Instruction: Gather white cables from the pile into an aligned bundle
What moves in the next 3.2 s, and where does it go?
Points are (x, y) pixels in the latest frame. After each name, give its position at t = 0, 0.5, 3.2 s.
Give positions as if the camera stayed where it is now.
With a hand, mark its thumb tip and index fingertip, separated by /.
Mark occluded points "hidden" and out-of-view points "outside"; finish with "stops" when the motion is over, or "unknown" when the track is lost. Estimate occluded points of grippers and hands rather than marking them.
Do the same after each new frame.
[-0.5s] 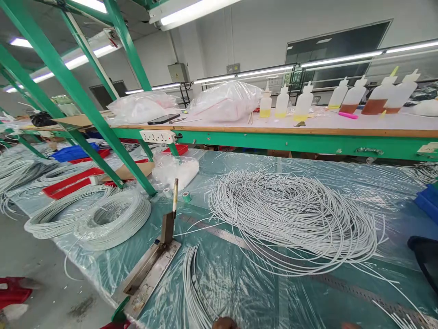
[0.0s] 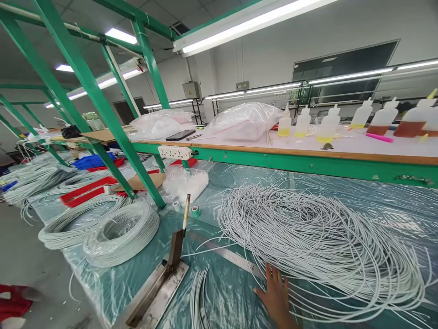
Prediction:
large loose pile of white cables: (315, 238) (308, 237) (293, 226)
right hand: (262, 285)/(266, 263) (267, 279)/(261, 271) (284, 207)/(282, 210)

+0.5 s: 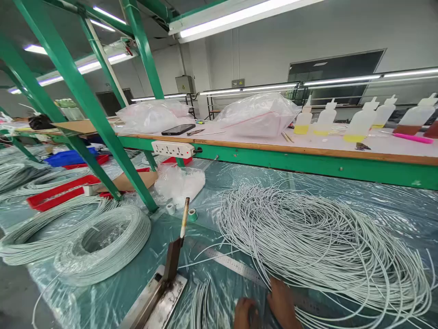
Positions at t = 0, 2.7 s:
large loose pile of white cables: (318, 242) (303, 231)
left hand: (253, 304)/(256, 299) (226, 230)/(228, 230)
right hand: (276, 291)/(268, 280) (295, 211)/(291, 214)

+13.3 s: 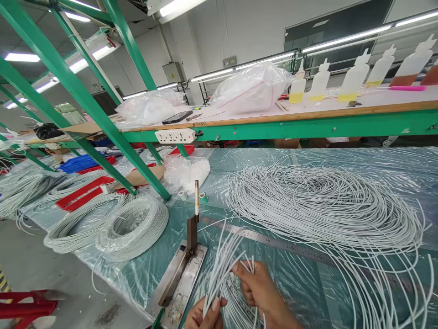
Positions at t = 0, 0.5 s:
bundle of white cables: (222, 270) (207, 269)

